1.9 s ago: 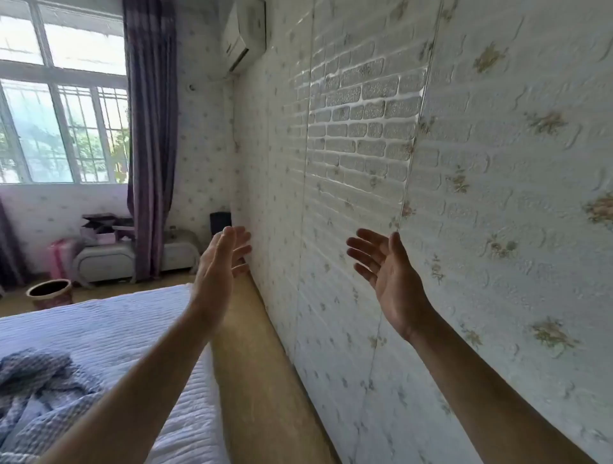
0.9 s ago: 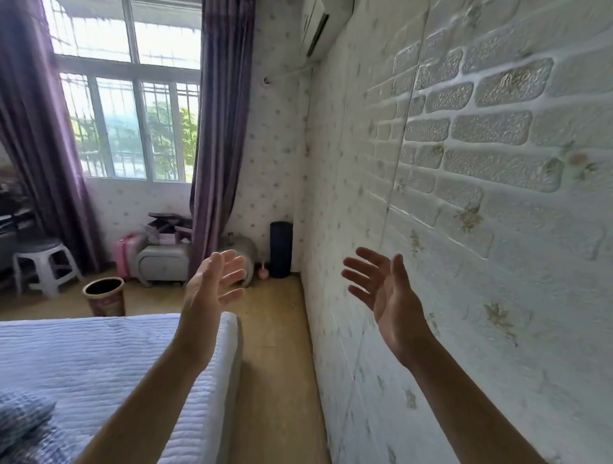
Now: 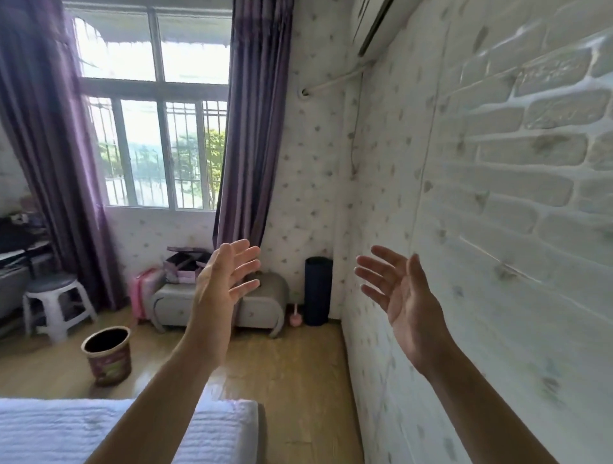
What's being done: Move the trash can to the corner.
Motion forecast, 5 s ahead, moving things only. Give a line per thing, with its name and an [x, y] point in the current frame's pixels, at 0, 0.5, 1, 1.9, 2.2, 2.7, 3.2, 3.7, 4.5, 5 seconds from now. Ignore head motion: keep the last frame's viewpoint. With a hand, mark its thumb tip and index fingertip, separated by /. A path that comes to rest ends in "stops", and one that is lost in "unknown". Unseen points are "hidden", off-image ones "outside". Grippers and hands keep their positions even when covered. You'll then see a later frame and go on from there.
left hand: [225, 247]/[251, 241] [272, 213]/[277, 213] [263, 199]/[264, 202] [198, 200]/[195, 203] [182, 197]/[180, 200] [133, 204]/[127, 210] [86, 216]/[85, 219] [65, 245]/[64, 250] [75, 331]/[77, 337] [91, 341]/[88, 352]
right hand: [413, 253]/[371, 248] [354, 215]/[336, 215] [321, 199]/[308, 201] [232, 193]/[221, 197] [210, 192]/[200, 195] [159, 199]/[150, 202] [119, 208]/[110, 212] [95, 233]/[87, 239] [108, 311]/[107, 318] [115, 329]/[121, 327]

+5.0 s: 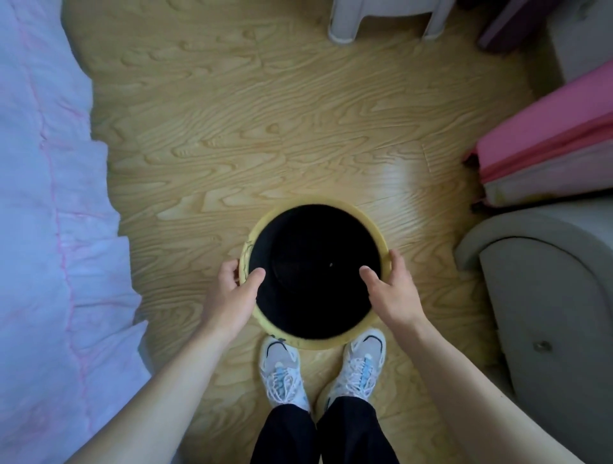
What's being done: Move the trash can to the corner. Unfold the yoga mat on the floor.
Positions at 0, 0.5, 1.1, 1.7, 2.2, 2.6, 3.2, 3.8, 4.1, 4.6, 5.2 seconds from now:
round trash can with yellow rim: [315, 273] [331, 255] [445, 96] [512, 2] [539, 4] [545, 3] outside outside stops
left hand: [263, 268]/[252, 263] [290, 266]/[269, 247] [436, 33]/[385, 26] outside outside outside outside unknown
right hand: [362, 266]/[388, 249] [385, 246]/[409, 224] [565, 52]/[582, 45] outside outside outside outside unknown

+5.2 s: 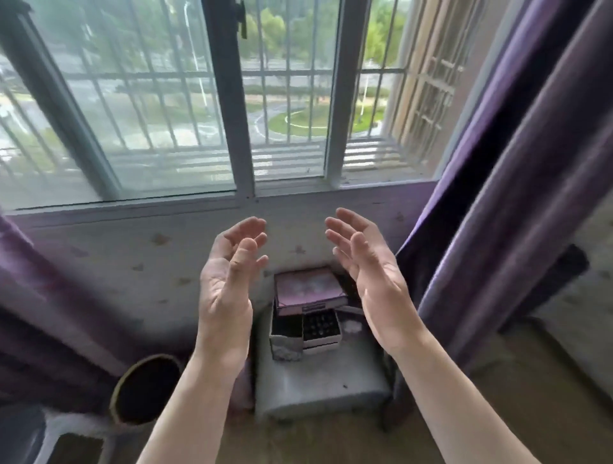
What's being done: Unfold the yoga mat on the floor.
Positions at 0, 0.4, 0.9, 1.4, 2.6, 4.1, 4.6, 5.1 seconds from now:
blue and green yoga mat: [567, 268] [567, 268] [567, 268] [567, 268] [567, 268] [564, 258] [593, 276] outside
left hand: [250, 241]/[263, 221] [503, 311]/[507, 283] outside outside outside [546, 255]/[542, 252] [569, 273]/[567, 267] outside
right hand: [347, 233]/[332, 210] outside outside outside outside [570, 257]/[573, 256] [599, 274]/[598, 273] outside

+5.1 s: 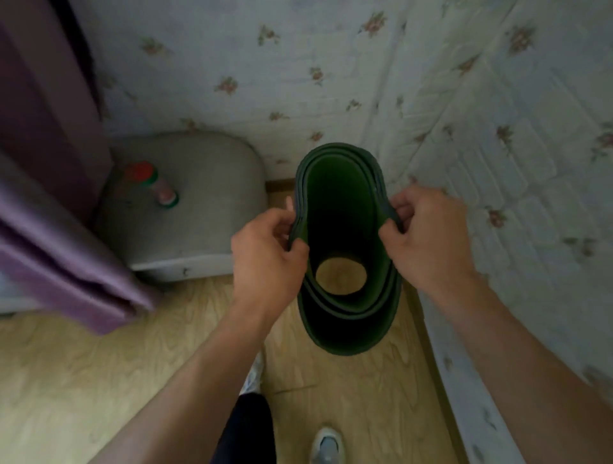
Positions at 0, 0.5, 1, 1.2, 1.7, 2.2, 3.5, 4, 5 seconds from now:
blue and green yoga mat: [345, 249] [253, 332] [192, 375] [197, 379] [205, 412] [202, 415] [232, 419] [239, 411] [226, 376]
left hand: [298, 238]/[305, 220] [128, 364]/[132, 343] [81, 430]/[66, 418] [94, 427]/[72, 415] [104, 462]/[106, 456] outside/[118, 448] [193, 451]/[186, 439] [197, 433]/[172, 408] [180, 398]/[166, 382]
right hand: [387, 222]/[385, 210] [232, 331]/[229, 315] [159, 422]/[164, 404] [158, 418]/[179, 387] [175, 453]/[196, 417] outside/[179, 422] [201, 429]/[221, 407] [205, 418]/[245, 379] [199, 381]/[226, 354]

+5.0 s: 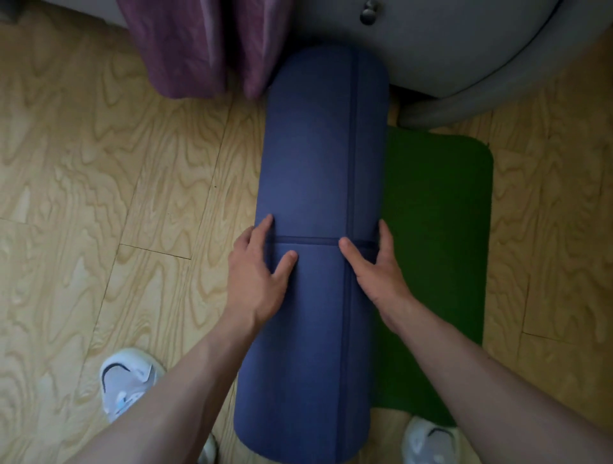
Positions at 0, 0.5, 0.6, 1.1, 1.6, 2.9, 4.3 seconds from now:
blue and green yoga mat: [318, 254] [235, 272] [204, 278] [93, 287] [48, 316] outside outside
left hand: [292, 252]/[267, 217] [259, 301]/[203, 258] [248, 316]/[189, 265] [135, 329]/[58, 290] [98, 306]/[62, 296] outside outside
right hand: [339, 237]/[380, 214] [250, 270]/[268, 227] [206, 284]/[225, 237] [147, 234]/[170, 191] outside/[28, 207] outside outside

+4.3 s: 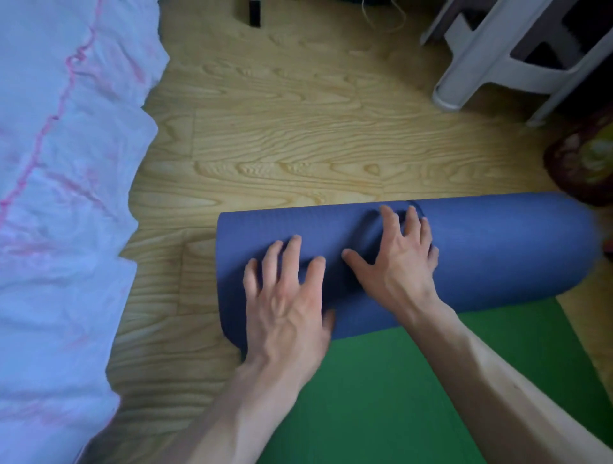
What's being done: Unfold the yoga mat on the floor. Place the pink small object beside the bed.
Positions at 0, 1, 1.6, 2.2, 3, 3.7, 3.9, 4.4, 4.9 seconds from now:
blue and green yoga mat: [402, 297] [362, 197] [346, 159] [326, 152] [365, 200] hidden hidden hidden hidden
left hand: [325, 324]/[313, 270] [295, 198]/[290, 159] [294, 194]/[276, 126] [308, 171]/[297, 117] [306, 216]/[296, 178] [344, 251]/[334, 278] unknown
right hand: [344, 250]/[385, 206] [364, 149]/[388, 133] [305, 176]/[332, 143] [305, 136]/[324, 117] [310, 210]/[323, 174] [419, 286]/[413, 252] unknown

